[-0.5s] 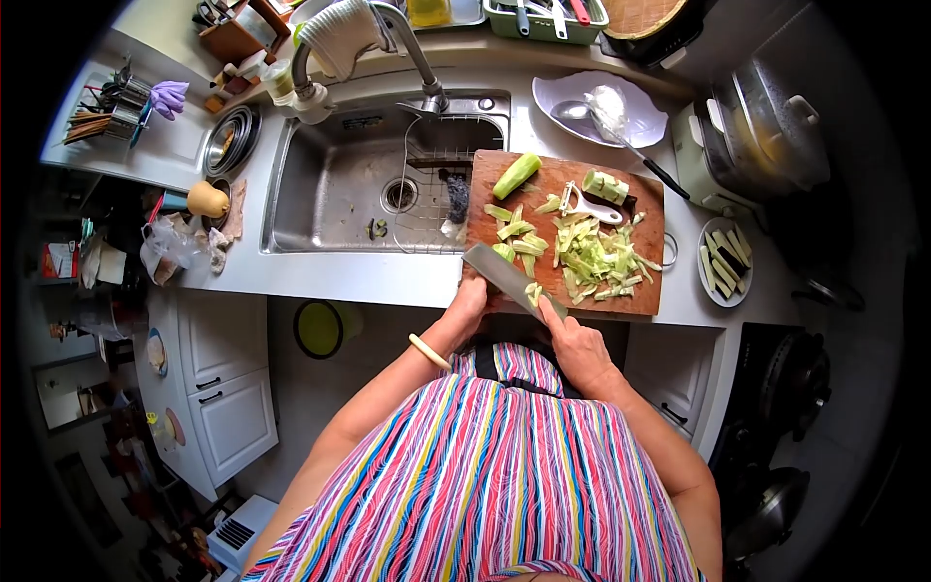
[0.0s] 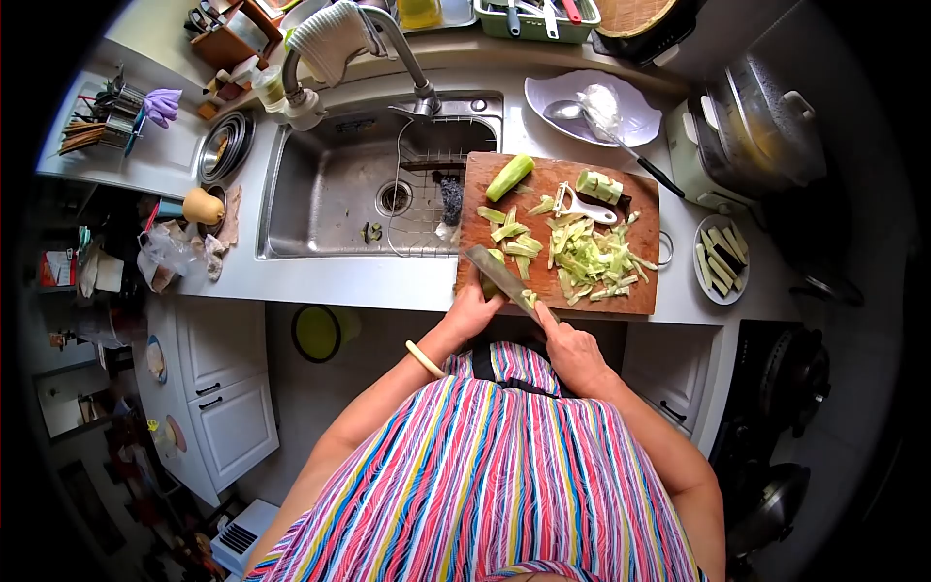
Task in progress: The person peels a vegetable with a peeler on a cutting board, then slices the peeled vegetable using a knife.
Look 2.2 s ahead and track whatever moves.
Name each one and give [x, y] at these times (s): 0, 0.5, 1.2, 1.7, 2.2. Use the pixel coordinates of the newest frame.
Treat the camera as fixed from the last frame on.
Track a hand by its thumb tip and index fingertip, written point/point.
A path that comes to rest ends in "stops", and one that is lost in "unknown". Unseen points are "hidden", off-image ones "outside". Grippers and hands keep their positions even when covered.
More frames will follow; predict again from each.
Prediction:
steel kitchen cleaver: [508, 282] [499, 272] [540, 281] [511, 298] [504, 272]
left hand: [502, 288]/[488, 257] [503, 285]/[488, 262] [468, 278]/[481, 287] [480, 274]/[500, 289] [480, 278]/[494, 287]
right hand: [556, 339]/[543, 303] [546, 326]/[536, 291] [556, 315]/[549, 281] [569, 350]/[550, 314] [554, 316]/[539, 283]

